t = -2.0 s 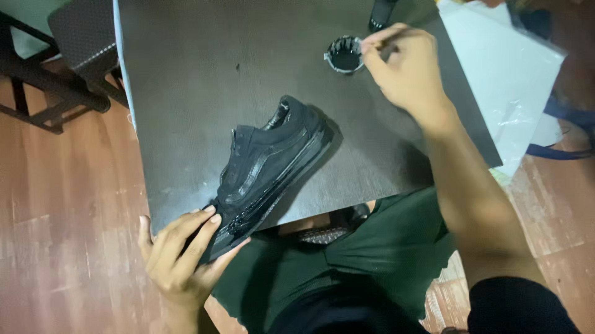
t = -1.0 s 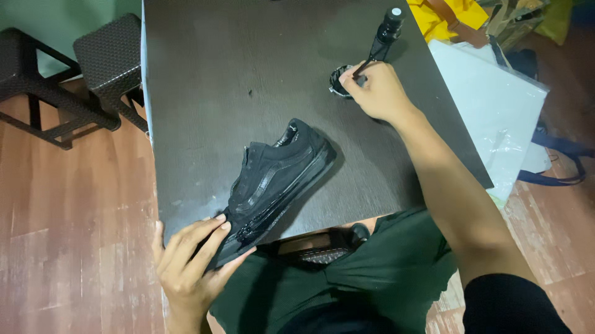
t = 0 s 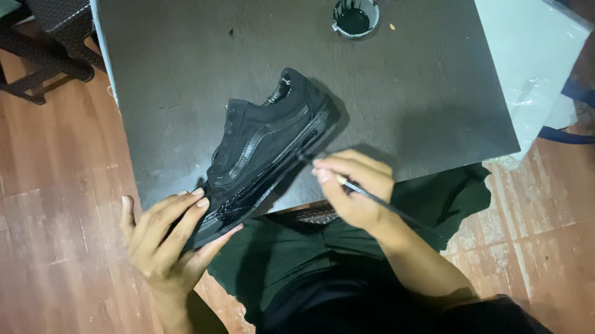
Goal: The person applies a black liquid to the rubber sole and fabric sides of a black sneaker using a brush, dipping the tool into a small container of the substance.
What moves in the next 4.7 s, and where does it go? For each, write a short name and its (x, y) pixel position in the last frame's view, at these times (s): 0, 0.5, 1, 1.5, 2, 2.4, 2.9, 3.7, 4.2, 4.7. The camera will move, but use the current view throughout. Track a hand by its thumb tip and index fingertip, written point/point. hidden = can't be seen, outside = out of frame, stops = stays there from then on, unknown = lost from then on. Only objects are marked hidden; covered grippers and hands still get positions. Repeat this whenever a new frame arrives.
long black paintbrush: (368, 195) (348, 218) (354, 213) (362, 206) (378, 180) (392, 174) (396, 159) (399, 182) (388, 191) (386, 186)
right hand: (320, 171)/(315, 165) (306, 190)/(300, 186) (314, 182)/(306, 178) (322, 174)/(317, 168) (337, 156)/(331, 159) (339, 145)/(331, 143) (342, 136)/(332, 134) (342, 147)/(332, 143) (333, 158)/(324, 150) (335, 154)/(325, 146)

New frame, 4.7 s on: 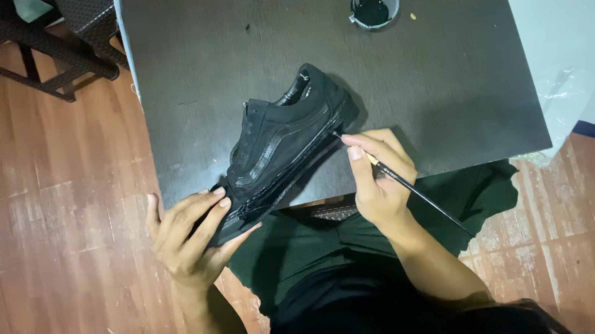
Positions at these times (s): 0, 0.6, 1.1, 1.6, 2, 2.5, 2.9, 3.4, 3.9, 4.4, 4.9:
long black paintbrush: (403, 184) (399, 189) (398, 183) (434, 122) (444, 105) (441, 124) (411, 181) (402, 180) outside outside (430, 153)
left hand: (257, 218)/(229, 204) (257, 217)/(228, 204) (257, 218)/(228, 203) (257, 218)/(228, 203) (257, 218)/(226, 204) (257, 219)/(225, 203) (255, 215)/(223, 200) (254, 215)/(221, 198) (252, 222)/(224, 202) (250, 217)/(221, 195) (245, 211)/(215, 187)
right hand: (351, 150)/(341, 142) (345, 158)/(336, 149) (345, 152)/(337, 143) (377, 98)/(363, 98) (379, 93)/(363, 96) (373, 106)/(355, 113) (355, 150)/(339, 151) (354, 140)/(343, 153) outside/(383, 2) outside/(390, 3) (385, 131)/(382, 124)

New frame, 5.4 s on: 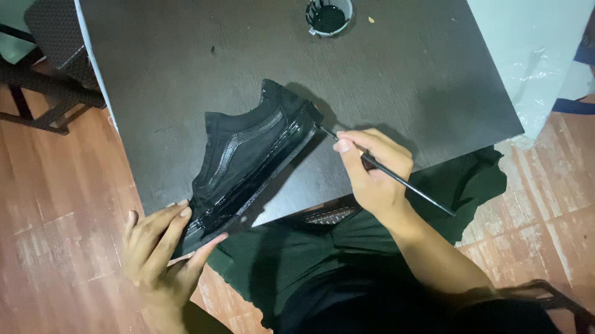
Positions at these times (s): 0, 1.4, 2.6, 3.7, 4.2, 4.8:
long black paintbrush: (387, 171) (338, 230) (332, 214) (418, 130) (401, 146) (407, 111)
right hand: (341, 144)/(334, 141) (284, 209)/(279, 206) (290, 192)/(285, 195) (364, 104)/(349, 114) (345, 121)/(334, 131) (359, 92)/(345, 97)

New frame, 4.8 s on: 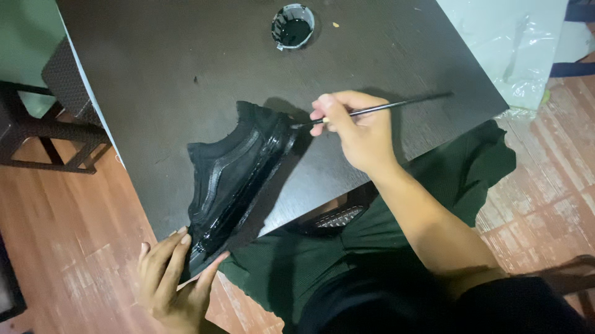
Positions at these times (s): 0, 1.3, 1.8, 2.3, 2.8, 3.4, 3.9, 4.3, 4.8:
black sneaker: (234, 186) (218, 197) (227, 210) (201, 147) (145, 212) (181, 165) (161, 140) (159, 126) (129, 147)
long black paintbrush: (372, 109) (499, 88) (483, 98) (465, 79) (389, 18) (348, 18) (312, 1) (306, 4) (327, 30)
left hand: (228, 253)/(189, 241) (209, 248)/(179, 229) (208, 251)/(184, 246) (209, 215)/(189, 204) (183, 228)/(147, 216) (221, 221)/(227, 218) (222, 205)/(188, 199) (224, 184)/(164, 184) (199, 194)/(121, 206)
right hand: (322, 99)/(313, 105) (503, 76)/(481, 75) (466, 85)/(454, 84) (439, 51)/(432, 55) (340, 1)/outside (302, 25)/(301, 17) (297, 24)/(289, 20) (288, 29)/(285, 26) (286, 44)/(287, 44)

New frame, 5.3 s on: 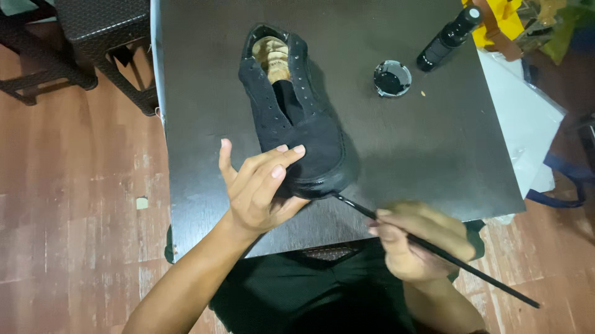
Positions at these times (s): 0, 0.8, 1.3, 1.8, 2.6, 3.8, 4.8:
black sneaker: (293, 113) (305, 111) (318, 138) (320, 140) (315, 136) (339, 116) (344, 108)
long black paintbrush: (435, 250) (434, 268) (424, 291) (466, 275) (448, 278) (479, 278) (474, 266)
left hand: (314, 189)/(282, 168) (325, 197)/(309, 169) (321, 226)/(328, 222) (325, 232)/(331, 227) (325, 230)/(308, 220) (371, 198)/(352, 156) (403, 179)/(374, 141)
right hand: (381, 222)/(380, 216) (383, 219)/(385, 219) (402, 273)/(399, 261) (430, 247)/(427, 243) (419, 259)/(415, 253) (455, 253)/(444, 242) (433, 214)/(434, 210)

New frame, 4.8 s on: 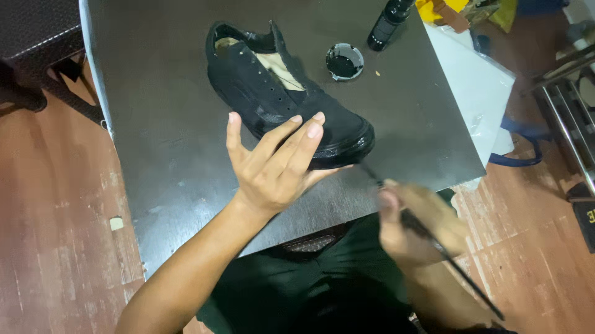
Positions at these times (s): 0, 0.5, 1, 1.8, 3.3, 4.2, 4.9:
black sneaker: (284, 98) (285, 98) (282, 101) (288, 99) (235, 161) stops
long black paintbrush: (430, 238) (445, 225) (423, 245) (444, 225) (396, 161) (401, 42) (380, 231)
left hand: (355, 163)/(317, 129) (358, 156)/(314, 128) (350, 167)/(319, 132) (350, 162)/(313, 135) (258, 244)/(176, 290) (229, 273)/(152, 281) (252, 249)/(175, 287)
right hand: (387, 193)/(389, 188) (404, 182)/(405, 178) (375, 203)/(376, 200) (404, 182)/(403, 177) (350, 150)/(349, 147) (365, 45)/(363, 50) (330, 237)/(323, 230)

